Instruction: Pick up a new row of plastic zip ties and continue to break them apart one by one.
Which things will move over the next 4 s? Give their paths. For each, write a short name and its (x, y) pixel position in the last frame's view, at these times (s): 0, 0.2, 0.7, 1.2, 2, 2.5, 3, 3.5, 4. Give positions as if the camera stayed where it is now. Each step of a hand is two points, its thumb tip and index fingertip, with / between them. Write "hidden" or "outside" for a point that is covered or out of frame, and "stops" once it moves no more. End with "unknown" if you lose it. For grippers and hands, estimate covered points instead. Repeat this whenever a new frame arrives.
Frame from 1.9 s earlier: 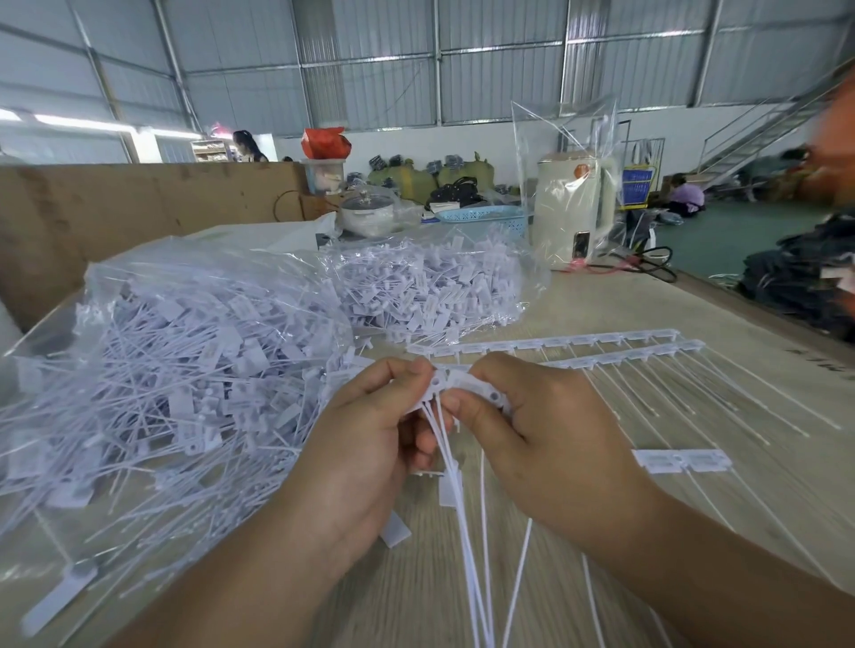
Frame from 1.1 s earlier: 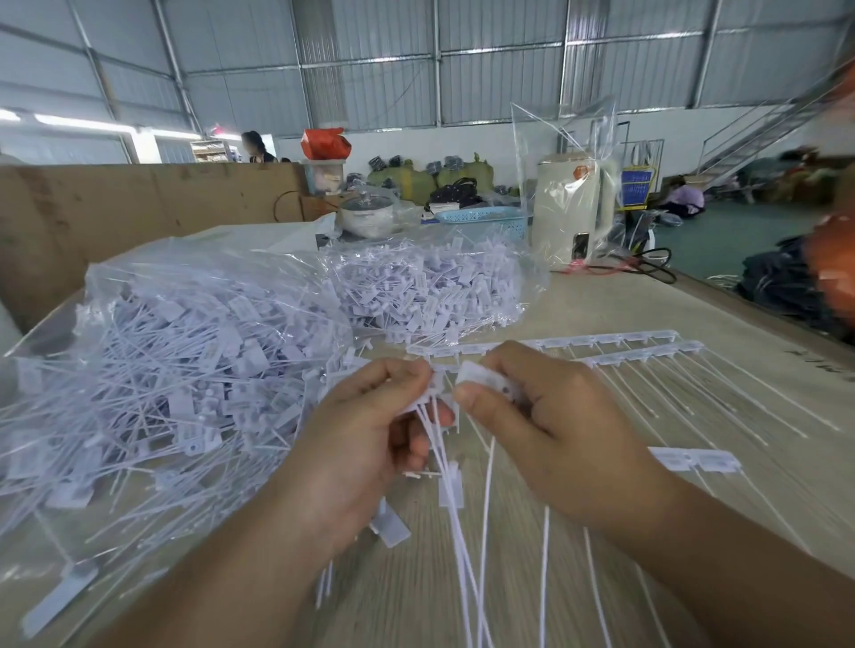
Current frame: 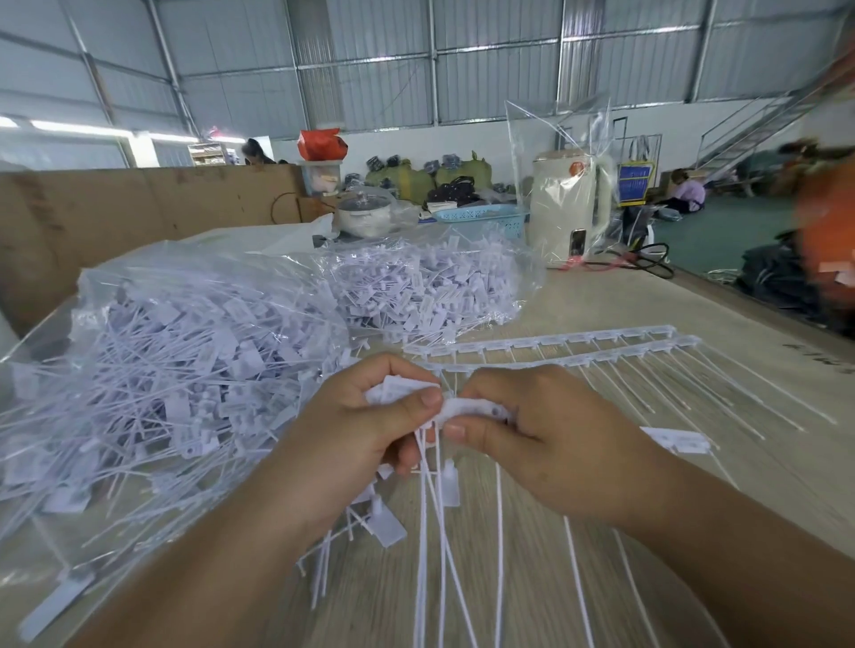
row of white plastic zip ties: (481, 410) (476, 393) (480, 403) (479, 410) (472, 392) (468, 392) (469, 384) (479, 399) (479, 421)
bunch of separated white zip ties: (403, 393) (396, 378) (398, 385) (398, 386) (385, 372) (383, 372) (408, 393) (403, 388) (411, 392)
left hand: (444, 398)/(446, 394) (436, 379)/(444, 376) (442, 375)/(448, 376) (443, 389)/(443, 383) (431, 379)/(429, 361) (430, 369)/(431, 355) (436, 375)/(434, 369) (457, 384)/(455, 381) (460, 409)/(451, 388)
right hand: (442, 421)/(477, 439) (437, 402)/(467, 415) (441, 415)/(452, 407) (434, 425)/(443, 390) (439, 401)/(482, 419) (437, 398)/(485, 425) (436, 380)/(500, 418) (439, 412)/(446, 404) (423, 446)/(429, 379)

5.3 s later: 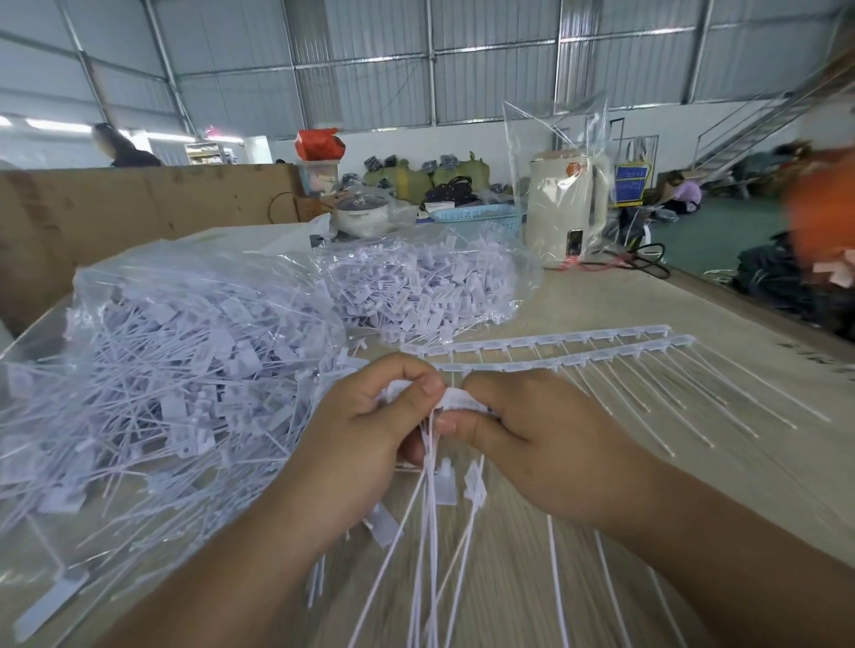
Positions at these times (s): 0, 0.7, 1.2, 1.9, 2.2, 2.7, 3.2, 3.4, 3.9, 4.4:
row of white plastic zip ties: (465, 401) (452, 387) (472, 395) (472, 412) (466, 410) (450, 407) (445, 399) (444, 399) (440, 401) (461, 406)
bunch of separated white zip ties: (401, 391) (393, 384) (395, 389) (404, 383) (410, 389) (402, 384) (396, 378) (397, 378) (399, 386) (398, 374)
left hand: (440, 383)/(449, 395) (431, 365)/(437, 390) (443, 372)/(445, 384) (443, 387)/(442, 382) (448, 395)/(449, 389) (432, 382)/(438, 387) (433, 375)/(440, 378) (434, 377)/(439, 379) (431, 379)/(442, 392) (421, 364)/(432, 364)
right hand: (433, 417)/(490, 440) (432, 393)/(481, 431) (436, 407)/(449, 400) (431, 432)/(432, 387) (438, 428)/(460, 442) (423, 421)/(443, 432) (429, 403)/(468, 429) (431, 403)/(461, 433) (434, 401)/(452, 427) (428, 420)/(432, 362)

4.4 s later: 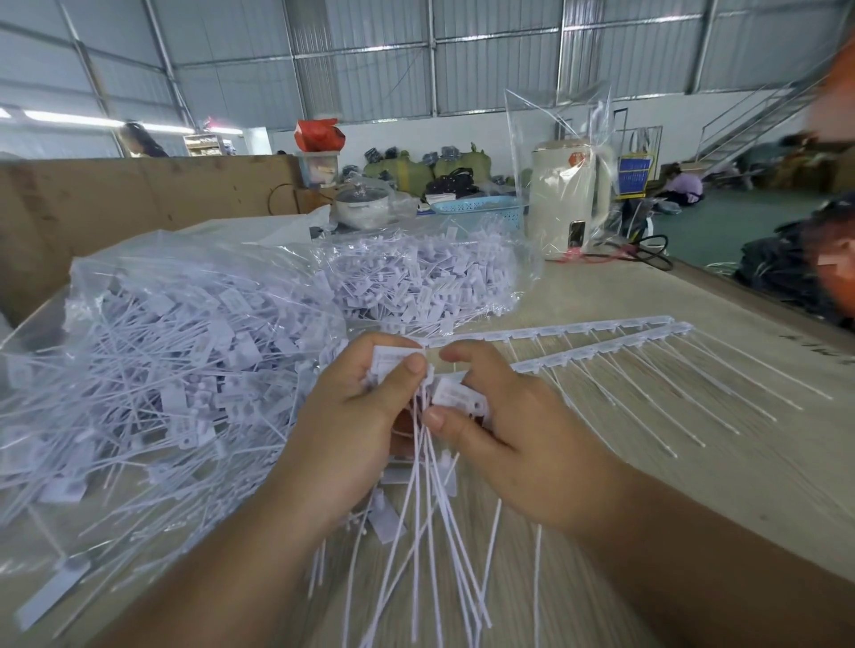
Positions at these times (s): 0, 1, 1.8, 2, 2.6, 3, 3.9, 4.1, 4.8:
row of white plastic zip ties: (461, 397) (459, 406) (461, 400) (475, 414) (456, 385) (467, 392) (460, 370) (458, 365) (459, 379)
bunch of separated white zip ties: (397, 365) (403, 362) (429, 362) (432, 363) (402, 342) (409, 361) (394, 340) (391, 332) (369, 345)
left hand: (420, 355)/(432, 354) (443, 379)/(372, 293) (426, 387)/(458, 326) (463, 374)/(454, 310) (411, 368)/(393, 287) (435, 378)/(434, 362) (419, 350)/(414, 340) (417, 348)/(410, 336) (392, 360)/(378, 326)
right hand: (427, 410)/(432, 352) (430, 422)/(427, 350) (416, 423)/(439, 316) (422, 427)/(440, 308) (449, 392)/(451, 383) (446, 395)/(475, 420) (440, 366)/(466, 410) (439, 361)/(461, 401) (442, 379)/(454, 389)

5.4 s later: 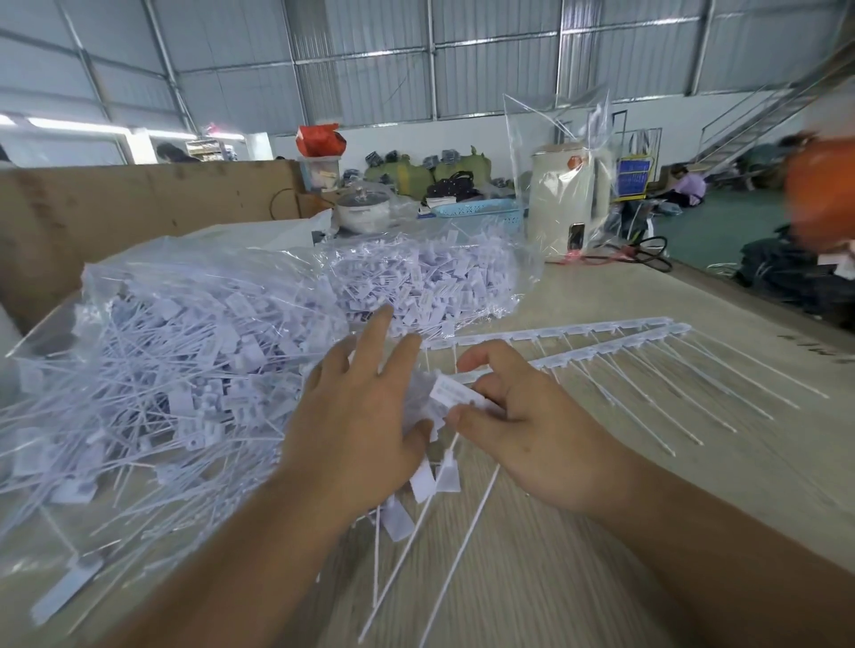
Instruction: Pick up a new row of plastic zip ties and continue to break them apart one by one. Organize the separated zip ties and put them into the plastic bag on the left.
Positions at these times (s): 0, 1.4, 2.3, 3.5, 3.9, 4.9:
row of white plastic zip ties: (460, 395) (456, 392) (491, 351) hidden hidden hidden
bunch of separated white zip ties: (417, 398) (392, 479) (392, 479) (419, 429) (422, 423) (410, 403)
left hand: (437, 418)/(417, 327) (447, 386)/(432, 405) (383, 352)/(385, 358) (410, 415)/(418, 380) (434, 429)/(421, 366) (436, 419)/(390, 354)
right hand: (450, 406)/(452, 373) (446, 400)/(475, 436) (477, 348)/(496, 393) (458, 415)/(443, 380) (460, 449)/(459, 450) (469, 439)/(450, 434)

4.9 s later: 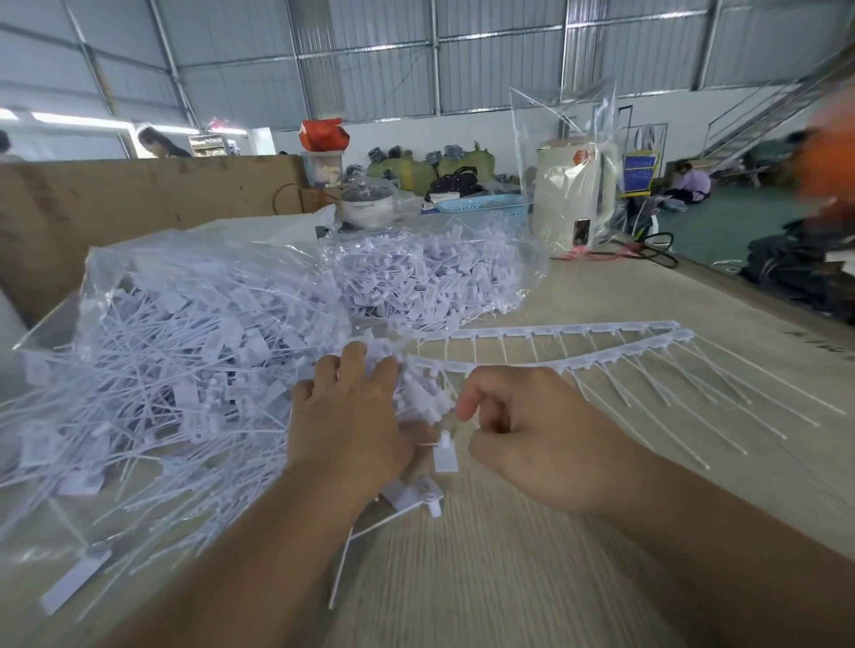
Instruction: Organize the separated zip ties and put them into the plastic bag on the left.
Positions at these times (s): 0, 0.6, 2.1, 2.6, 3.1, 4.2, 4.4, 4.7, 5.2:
row of white plastic zip ties: (550, 366) (550, 366) (555, 382) (597, 387) (656, 427) (631, 434) (631, 432) (640, 437) (646, 437)
bunch of separated white zip ties: (417, 398) (425, 400) (383, 352) stops
left hand: (442, 415)/(396, 349) (452, 424)/(401, 349) (421, 370)/(438, 357) (444, 391)/(467, 389) (462, 364)/(465, 400) (437, 348)/(448, 386) (421, 351)/(442, 395) (445, 351)/(444, 389) (439, 375)/(425, 385)
right hand: (476, 434)/(458, 429) (471, 442)/(444, 439) (443, 464)/(427, 454) (450, 391)/(437, 391) (446, 418)/(454, 430) (437, 399)/(435, 398) (445, 378)/(459, 404) (442, 393)/(447, 411) (437, 408)/(453, 431)

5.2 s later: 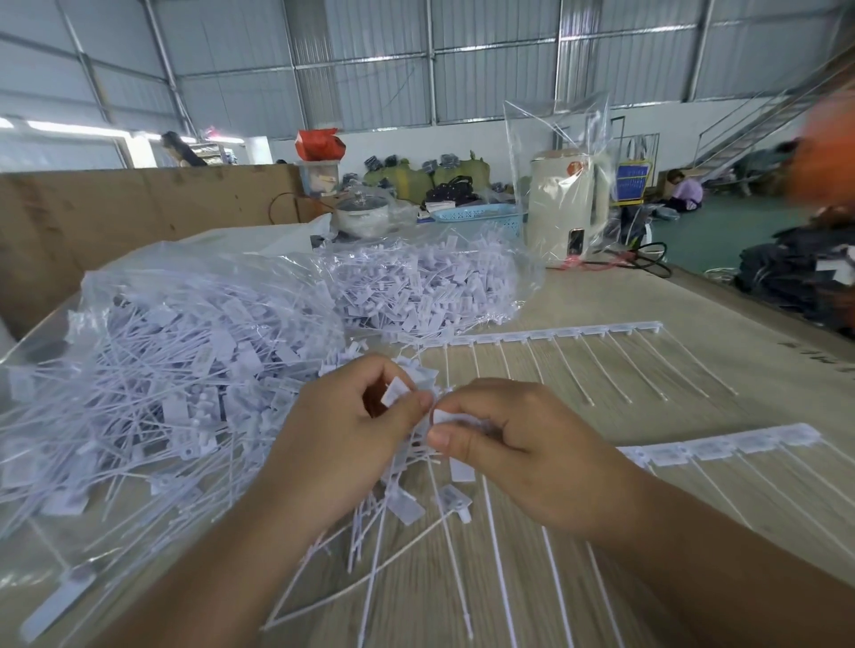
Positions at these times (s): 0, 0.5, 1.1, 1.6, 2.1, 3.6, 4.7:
row of white plastic zip ties: (639, 456) (637, 456) (626, 456) (652, 438) (684, 452) (646, 462) (651, 466)
left hand: (431, 391)/(416, 401) (434, 383)/(436, 387) (434, 400)/(452, 373) (444, 401)/(438, 429) (476, 432)/(452, 467) (436, 377)/(445, 432) (415, 419)/(422, 370)
right hand: (428, 425)/(445, 449) (420, 437)/(420, 408) (414, 453)/(417, 418) (443, 435)/(489, 455) (440, 458)/(456, 475) (434, 409)/(474, 429) (430, 441)/(462, 459)

